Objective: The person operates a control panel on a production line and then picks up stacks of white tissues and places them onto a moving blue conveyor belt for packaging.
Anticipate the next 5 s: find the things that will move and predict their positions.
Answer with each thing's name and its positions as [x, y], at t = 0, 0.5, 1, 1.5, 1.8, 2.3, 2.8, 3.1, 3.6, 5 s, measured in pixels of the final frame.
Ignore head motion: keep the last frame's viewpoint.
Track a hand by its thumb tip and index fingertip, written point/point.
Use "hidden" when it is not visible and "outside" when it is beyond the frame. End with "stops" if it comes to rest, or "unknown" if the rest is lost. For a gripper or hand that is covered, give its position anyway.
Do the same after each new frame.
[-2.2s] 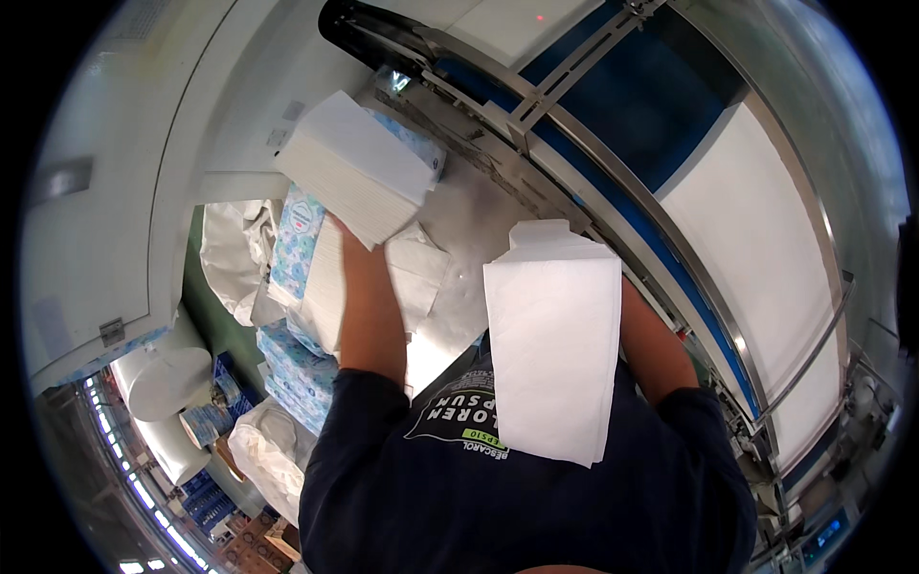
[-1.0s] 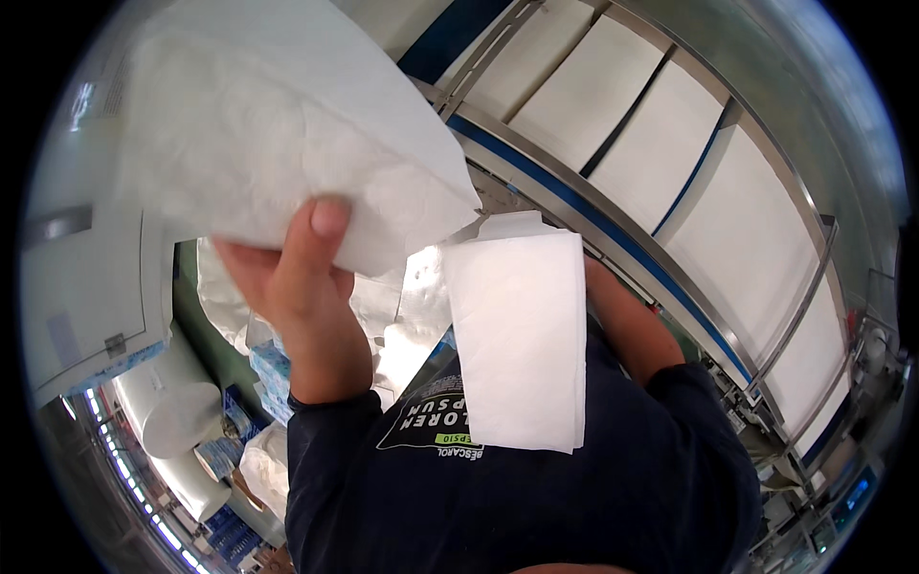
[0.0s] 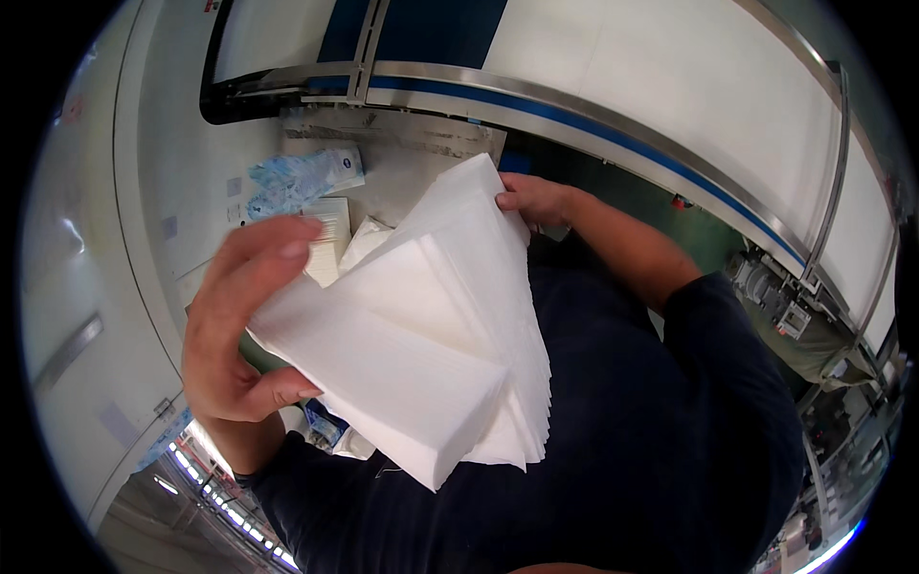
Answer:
long white tissue stack: [467, 294] [453, 304] [457, 304] [435, 305] [440, 301] [461, 310] [447, 318] [404, 324] [490, 210] [767, 128]
small white tissue stack: [381, 376] [378, 414] [347, 436] [389, 400] [395, 400] [455, 403] hidden hidden hidden hidden
left hand: [330, 403]/[298, 250] [308, 469]/[311, 335] [365, 487]/[220, 319] [385, 451]/[258, 281] [398, 458]/[277, 276] [466, 448]/[387, 233] [426, 417]/[319, 336] [353, 449]/[285, 374] [398, 305]/[327, 266] [723, 158]/[681, 169]
right hand: [494, 204]/[468, 194] [507, 201]/[475, 185] [506, 192]/[474, 174] [515, 192]/[483, 179] [521, 189]/[486, 174] [527, 194]/[493, 179] [542, 213]/[508, 192] [522, 227]/[506, 191] [655, 144]/[667, 87] [742, 65]/[749, 38]

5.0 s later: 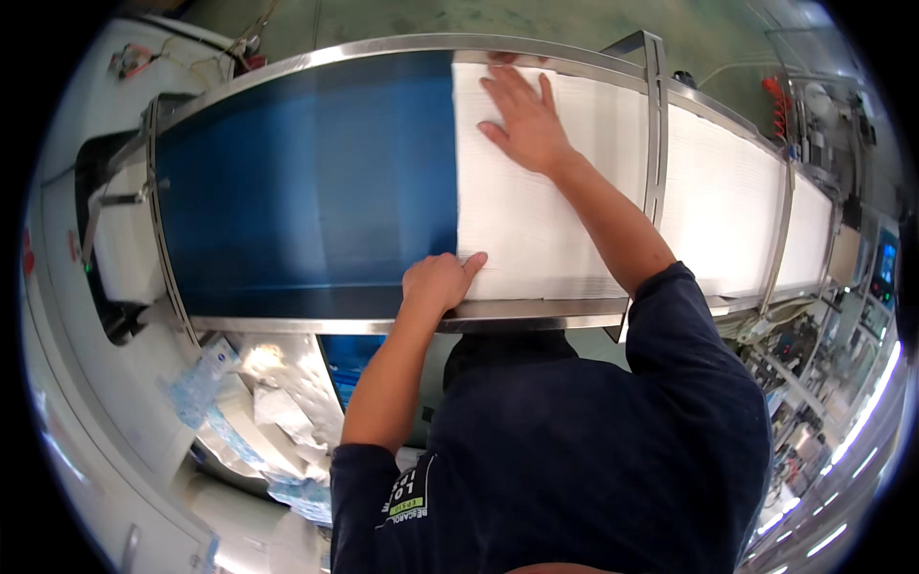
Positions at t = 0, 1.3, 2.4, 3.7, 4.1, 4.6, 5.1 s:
long white tissue stack: [251, 423] [251, 423] [270, 431] [264, 433] [260, 441] [283, 476] [292, 503]
left hand: [485, 256]/[453, 279] [310, 466]/[308, 466] [293, 455]/[303, 450] [291, 450]/[287, 444] [286, 459]/[286, 452] [310, 497]/[312, 486] [300, 545]/[281, 538]
right hand: [485, 126]/[487, 82] [247, 359]/[253, 343] [241, 393]/[232, 374] [262, 400]/[243, 386] [261, 407]/[242, 394] [273, 449]/[252, 423] [297, 442]/[294, 417]

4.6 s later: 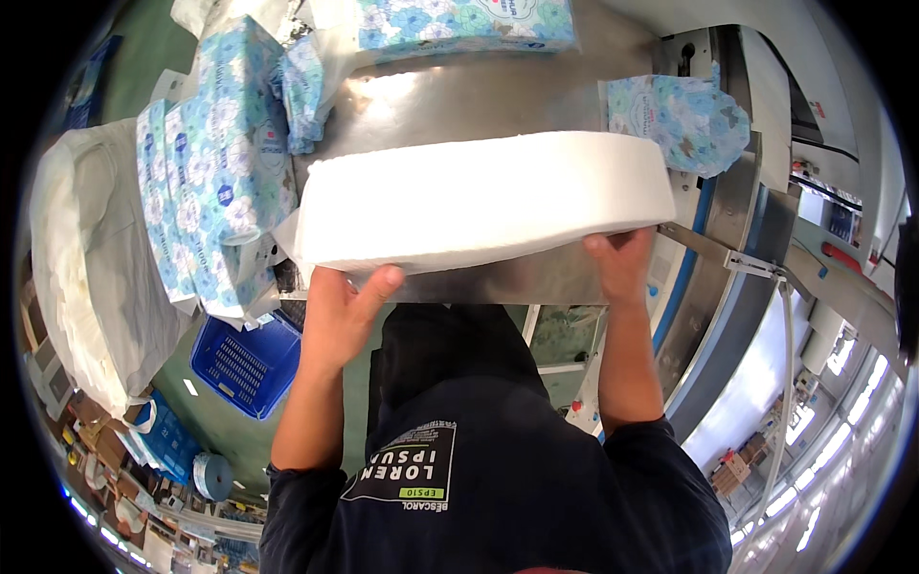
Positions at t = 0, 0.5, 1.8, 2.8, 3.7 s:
long white tissue stack: [484, 201] [560, 353] [604, 425] [578, 389] [589, 388]
blue floral plastic wrapper: [678, 123] [678, 123] [678, 123] [598, 82] [574, 72]
loose white tissue sheet: hidden hidden [681, 451] [588, 244] [588, 244]
left hand: [401, 269]/[373, 230] [549, 482]/[593, 415] [759, 432]/[764, 423] [613, 102]/[613, 92] [606, 84]/[612, 74]
right hand: [582, 236]/[610, 188] [587, 305]/[564, 253] [653, 361]/[618, 315] [599, 317]/[586, 285] [608, 336]/[591, 293]

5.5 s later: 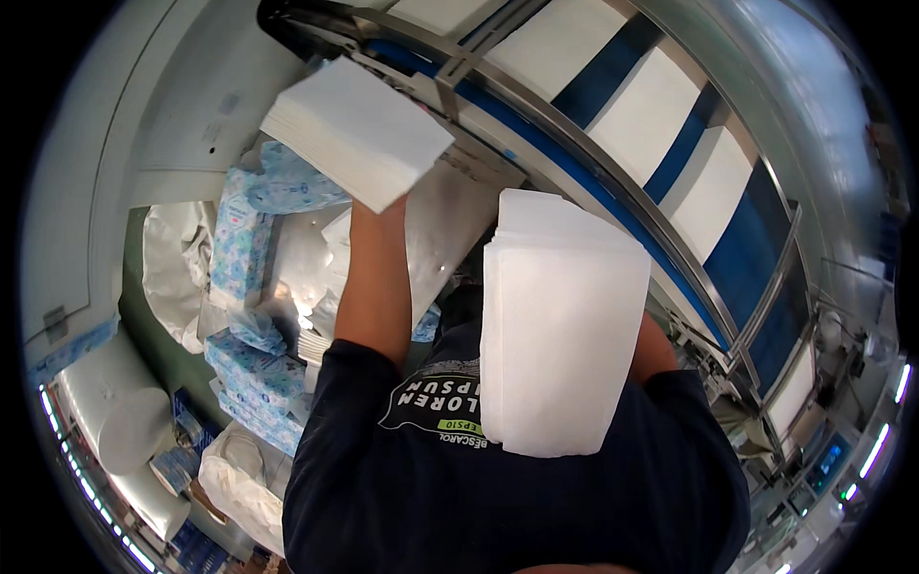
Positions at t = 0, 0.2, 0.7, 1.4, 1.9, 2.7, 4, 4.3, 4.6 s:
long white tissue stack: hidden hidden [548, 321] [487, 294] [479, 304] [525, 334] [692, 179] [693, 131] [678, 120]
small white tissue stack: [356, 132] [388, 90] [511, 3] [648, 372] [681, 387] [558, 397] hidden hidden hidden
left hand: [329, 128]/[356, 86] [368, 50]/[414, 6] [524, 67]/outside [626, 364]/[671, 421] [736, 414]/[622, 208] [539, 370]/[543, 342] [641, 228]/[592, 162] [654, 181]/[601, 129] [645, 171]/[587, 125]

